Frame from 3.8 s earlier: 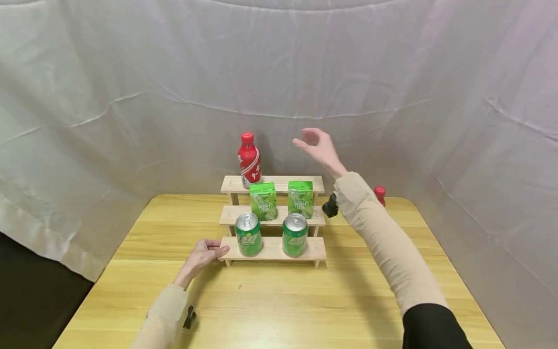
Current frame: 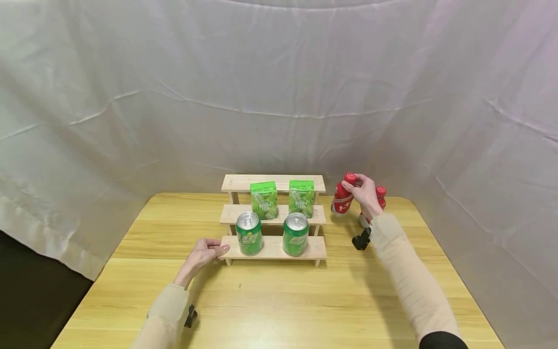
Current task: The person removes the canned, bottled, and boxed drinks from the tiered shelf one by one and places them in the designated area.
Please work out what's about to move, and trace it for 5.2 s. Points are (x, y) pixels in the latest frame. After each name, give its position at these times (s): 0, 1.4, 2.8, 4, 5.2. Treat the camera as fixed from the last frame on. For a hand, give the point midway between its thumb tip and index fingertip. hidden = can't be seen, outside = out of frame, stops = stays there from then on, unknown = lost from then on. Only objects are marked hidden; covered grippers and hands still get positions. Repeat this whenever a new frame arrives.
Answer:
red drink bottle: (344, 195) (342, 207) stops
green drink carton: (302, 198) (302, 198) (301, 198) (342, 204) (377, 230)
right hand: (348, 179) (345, 186) (306, 184) (352, 192) (385, 218)

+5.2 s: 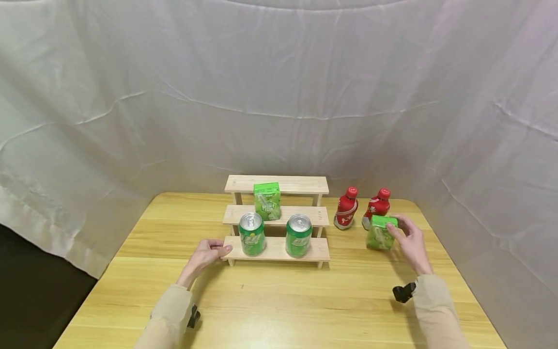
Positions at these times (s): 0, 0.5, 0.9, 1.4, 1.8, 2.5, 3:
right hand: (389, 221) (391, 221) (394, 220) (393, 221) (393, 213) (358, 182) (306, 171)

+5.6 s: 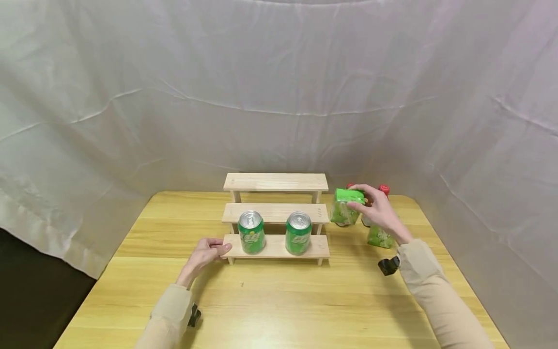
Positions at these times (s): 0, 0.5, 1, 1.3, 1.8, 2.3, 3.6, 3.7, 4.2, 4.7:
green drink carton: (347, 207) (348, 220) (347, 225) stops
right hand: (349, 197) (350, 211) (349, 215) (349, 216) (352, 216) (351, 214) (301, 224) stops

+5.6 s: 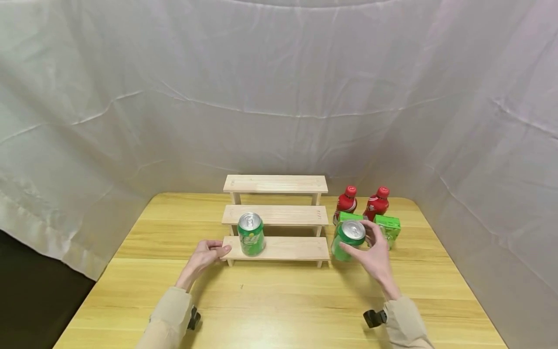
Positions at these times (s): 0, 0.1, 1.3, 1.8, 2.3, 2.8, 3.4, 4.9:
green soda can: (349, 240) (353, 241) (387, 248) stops
right hand: (352, 233) (357, 234) (392, 240) (393, 243) (393, 242) (379, 225) (313, 203) (249, 226)

